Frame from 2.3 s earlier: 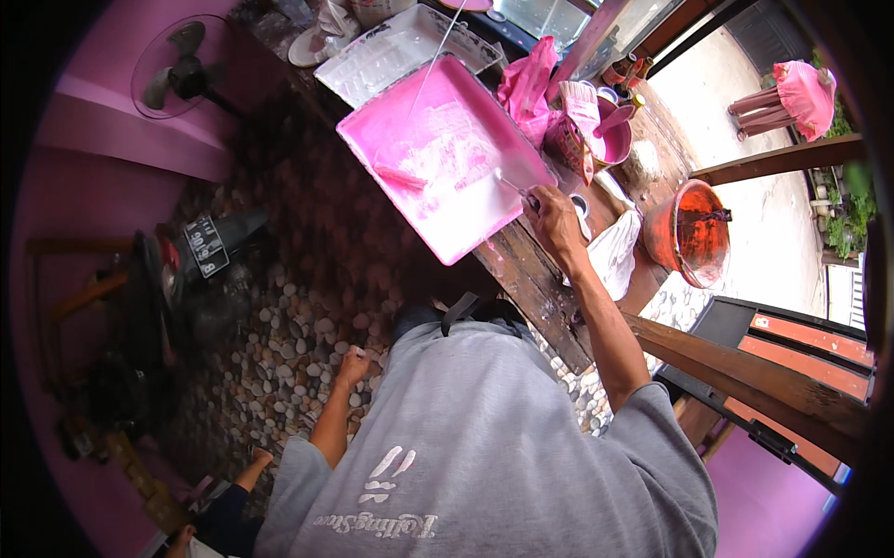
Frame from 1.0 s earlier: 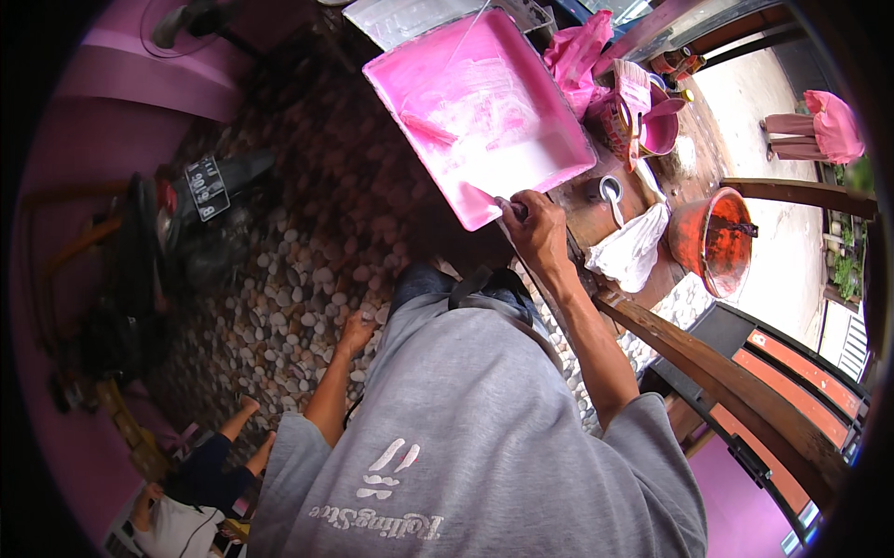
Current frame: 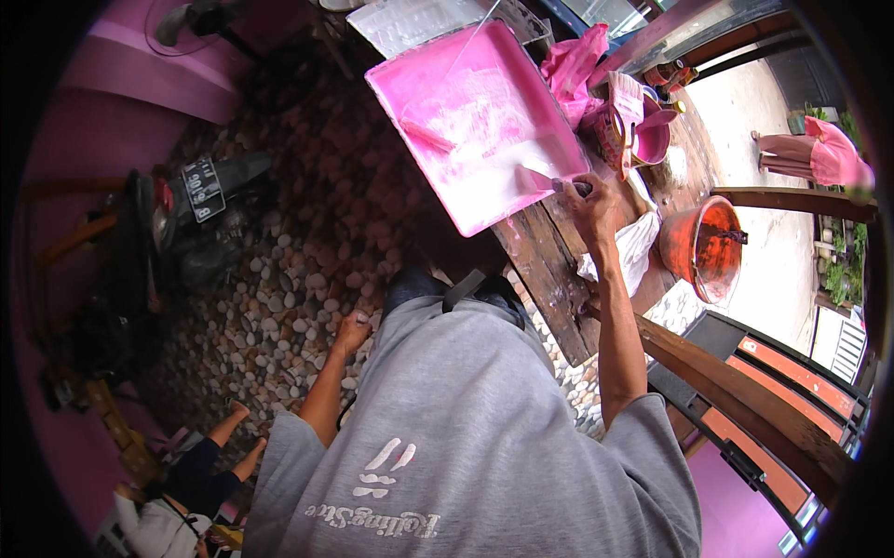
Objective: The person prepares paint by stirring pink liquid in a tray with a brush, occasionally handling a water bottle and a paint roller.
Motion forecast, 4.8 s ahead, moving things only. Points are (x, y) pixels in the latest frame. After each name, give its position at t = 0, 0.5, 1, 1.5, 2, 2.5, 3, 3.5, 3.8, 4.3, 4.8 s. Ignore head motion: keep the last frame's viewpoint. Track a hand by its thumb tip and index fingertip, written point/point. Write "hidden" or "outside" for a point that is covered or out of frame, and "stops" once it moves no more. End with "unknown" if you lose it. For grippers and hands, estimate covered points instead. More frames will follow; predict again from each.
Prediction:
paint-covered putty knife with dark handle: (550, 183) (567, 172) (551, 172) (501, 205) (487, 208) (490, 211) (536, 190) (574, 171) (576, 168) (547, 173) (516, 191)
left hand: (368, 324)/(364, 320) (369, 326)/(364, 323) (372, 324)/(366, 319) (376, 310)/(371, 303) (382, 293)/(379, 290) (363, 310)/(357, 309) (366, 319)/(360, 316) (365, 321)/(360, 317) (368, 322)/(364, 321) stops
right hand: (562, 182)/(575, 182) (570, 183)/(578, 176) (561, 186)/(570, 181) (516, 214)/(521, 205) (503, 222)/(507, 215) (506, 220)/(512, 214) (548, 204)/(556, 198) (576, 186)/(585, 181) (579, 181)/(586, 175) (561, 187)/(563, 178) (529, 208)/(525, 194)

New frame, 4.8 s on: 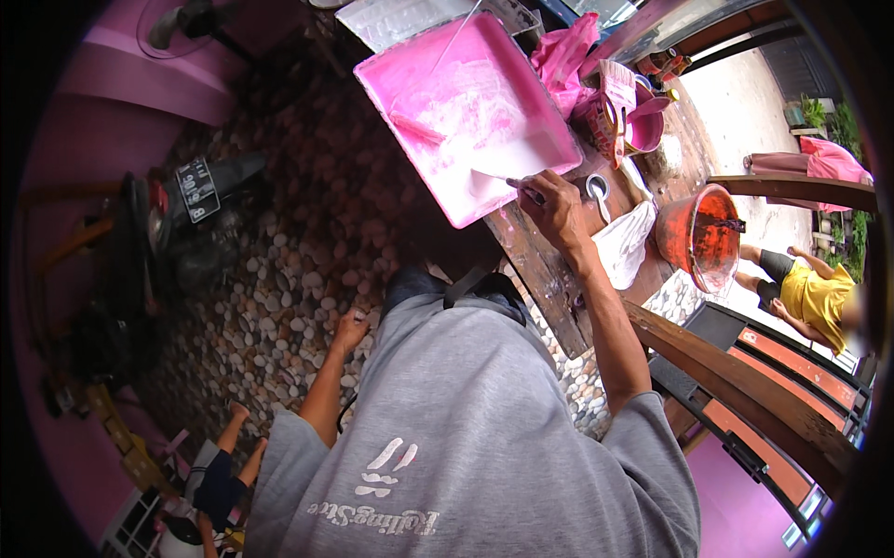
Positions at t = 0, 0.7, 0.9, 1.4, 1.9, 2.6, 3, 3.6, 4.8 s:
paint-covered putty knife with dark handle: (507, 181) (504, 199) (546, 161) (547, 177) (539, 187) (530, 188) (526, 191) (526, 187) (538, 178)
long paint roller with red handle: (451, 42) (451, 42) (451, 42) (451, 42) (451, 42) (451, 42) (441, 36) (403, 50) (351, 51)
left hand: (367, 322)/(363, 319) (367, 321)/(362, 318) (366, 323)/(361, 320) (364, 319)/(359, 315) (344, 308)/(339, 304) (458, 8)/outside outside outside outside
right hand: (521, 198)/(516, 185) (524, 204)/(522, 194) (565, 170)/(566, 167) (572, 183)/(572, 187) (554, 219)/(552, 221) (537, 224)/(533, 231) (531, 233)/(526, 238) (532, 226)/(527, 234) (549, 230)/(558, 207)

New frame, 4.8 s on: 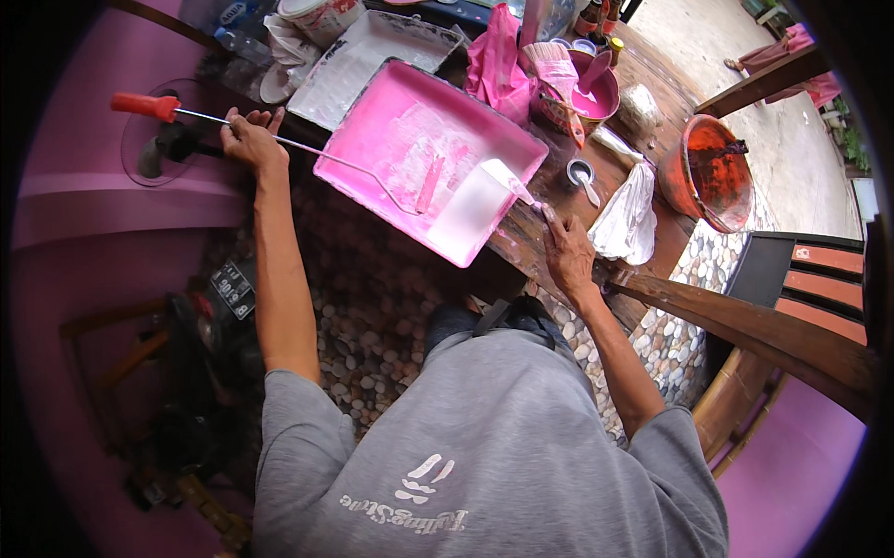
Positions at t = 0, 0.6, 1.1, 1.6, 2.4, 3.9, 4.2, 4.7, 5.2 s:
paint-covered putty knife with dark handle: (518, 188) (531, 199) (523, 214) (519, 215) (547, 237) (510, 202) (520, 179) (537, 178) (562, 188)
long paint roller with red handle: (303, 146) (324, 141) (331, 142) (337, 151) (331, 144) stops
left hand: (233, 116)/(238, 107) (258, 110)/(265, 103) (284, 114)/(280, 110) (294, 124)/(291, 125) (366, 205)/(360, 198) (385, 209)/(366, 198) stops
right hand: (547, 234)/(547, 209) (562, 242)/(558, 218) (552, 257)/(546, 231) (550, 258)/(543, 232) (585, 277)/(572, 251) (539, 192)/(540, 191) (550, 173)/(546, 167) (562, 191)/(567, 187) (586, 212)/(593, 217)

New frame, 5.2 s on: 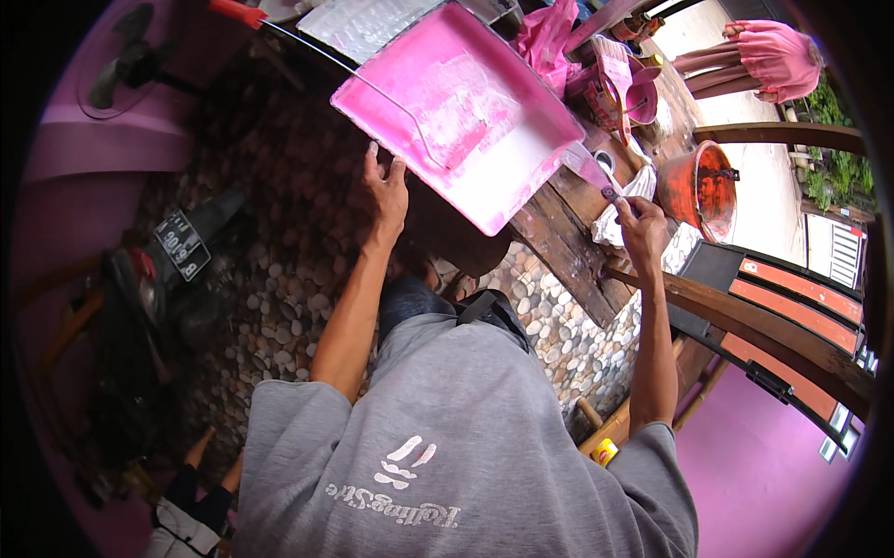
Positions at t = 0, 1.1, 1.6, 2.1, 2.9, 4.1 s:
paint-covered putty knife with dark handle: (595, 174) (560, 195) (573, 237) (544, 235) (545, 216) (561, 217)
small clear plastic water bottle: hidden outside outside outside (119, 114) (452, 270)
blue bottle cap: hidden outside outside outside hidden (452, 272)
left hand: (399, 159)/(377, 143) (295, 145)/(278, 141) outside outside (92, 109)/(83, 101) (406, 270)/(427, 219)
right hand: (617, 201)/(617, 206) (573, 240)/(582, 224) (552, 274)/(562, 268) (526, 265)/(537, 265) (556, 247)/(563, 237) (425, 283)/(453, 226)

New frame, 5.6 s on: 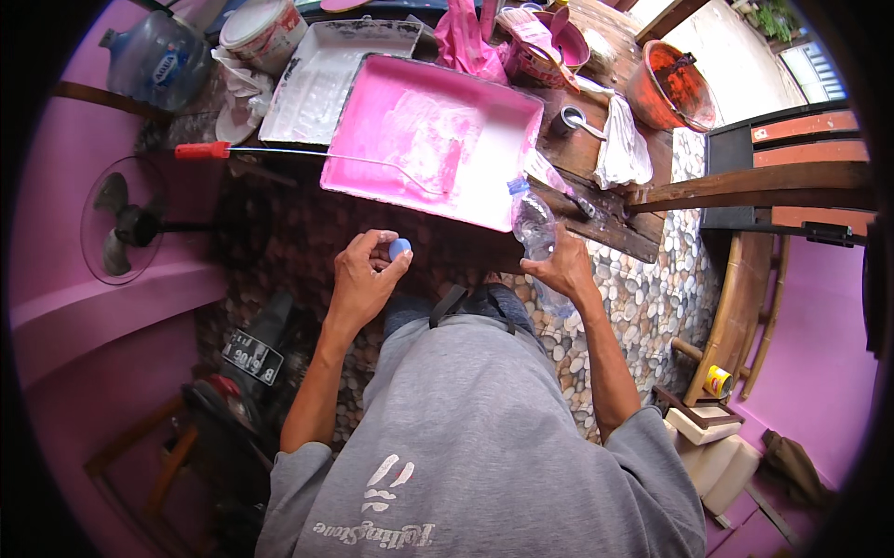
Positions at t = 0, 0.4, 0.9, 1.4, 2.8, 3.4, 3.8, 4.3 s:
small clear plastic water bottle: (539, 243) (541, 237) (538, 243) (538, 247) (534, 255) (499, 263) (454, 262) (416, 278)
blue bottle cap: (400, 250) (397, 269) (431, 252) (439, 255) hidden (450, 236) (409, 255) (346, 279)
left hand: (406, 252)/(397, 238) (404, 271)/(396, 257) (439, 254)/(432, 244) (447, 259)/(439, 247) unknown
right hand: (524, 264)/(552, 232) (529, 259)/(551, 237) (524, 262)/(550, 239) (525, 266)/(551, 241) (520, 275)/(546, 251) (495, 290)/(509, 246) (465, 285)/(470, 238) (437, 306)/(398, 259)

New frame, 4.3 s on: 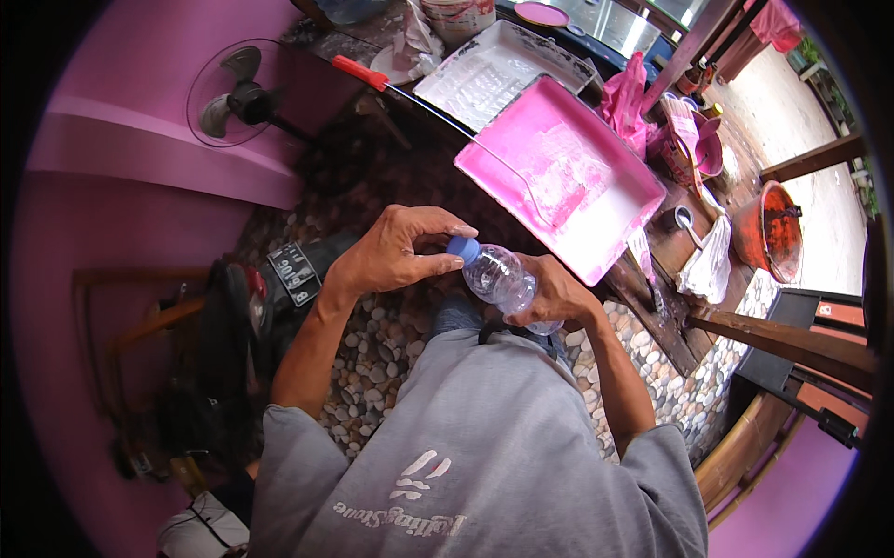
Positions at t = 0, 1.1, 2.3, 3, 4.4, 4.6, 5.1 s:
paint-covered putty knife with dark handle: (647, 268) (647, 268) (647, 268) (641, 269) (608, 261) (605, 263) (612, 257)
small clear plastic water bottle: (506, 283) (323, 25) (359, 14) stops
blue bottle cap: (462, 250) (305, 8) outside stops
left hand: (461, 259)/(472, 231) (316, 8)/(307, 10) (290, 62)/(282, 73) (386, 255)/(386, 259) (410, 229)/(410, 227) (409, 234)/(409, 232) (407, 241)/(406, 238)
right hand: (511, 316)/(498, 260) (480, 252)/(499, 232) (639, 332)/(661, 327) (640, 311)/(651, 303) (616, 280)/(619, 273) (613, 282)/(616, 277) (621, 271)/(623, 268)

